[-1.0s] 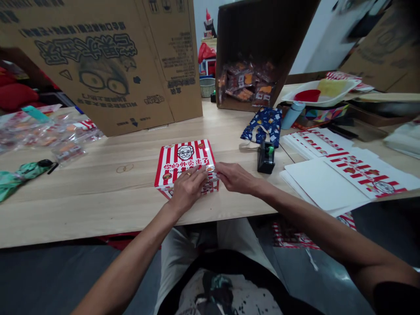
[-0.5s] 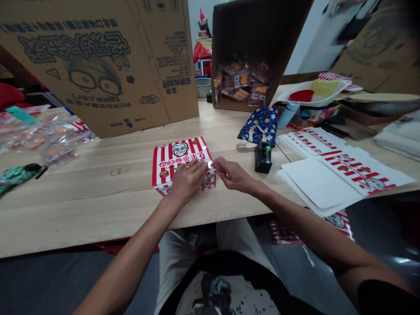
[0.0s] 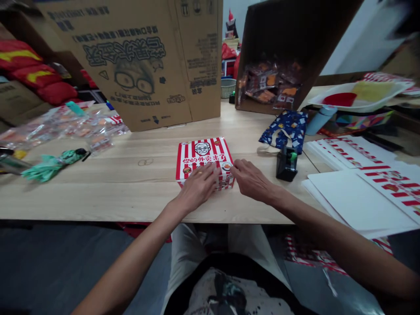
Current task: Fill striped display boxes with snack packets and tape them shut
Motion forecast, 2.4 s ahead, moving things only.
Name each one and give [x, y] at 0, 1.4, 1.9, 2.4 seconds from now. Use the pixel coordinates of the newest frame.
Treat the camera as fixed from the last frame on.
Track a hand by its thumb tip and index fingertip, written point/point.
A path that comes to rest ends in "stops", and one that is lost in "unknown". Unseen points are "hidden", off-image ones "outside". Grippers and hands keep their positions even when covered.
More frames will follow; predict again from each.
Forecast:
red and white striped display box: [204, 161] [219, 158] stops
left hand: [215, 184]/[219, 170] [226, 178]/[229, 174] [222, 180]/[227, 176] [218, 183]/[227, 177]

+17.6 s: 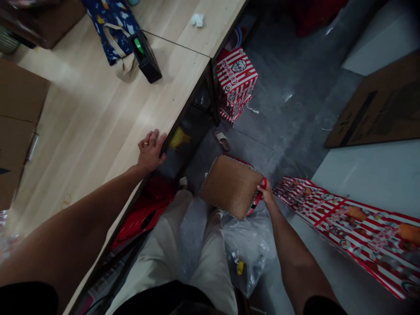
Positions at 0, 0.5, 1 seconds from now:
red stool with cardboard seat: [232, 186] [226, 184] [190, 181]
right hand: [257, 185]/[263, 179] [247, 183]/[239, 185] [216, 167]/[216, 167]

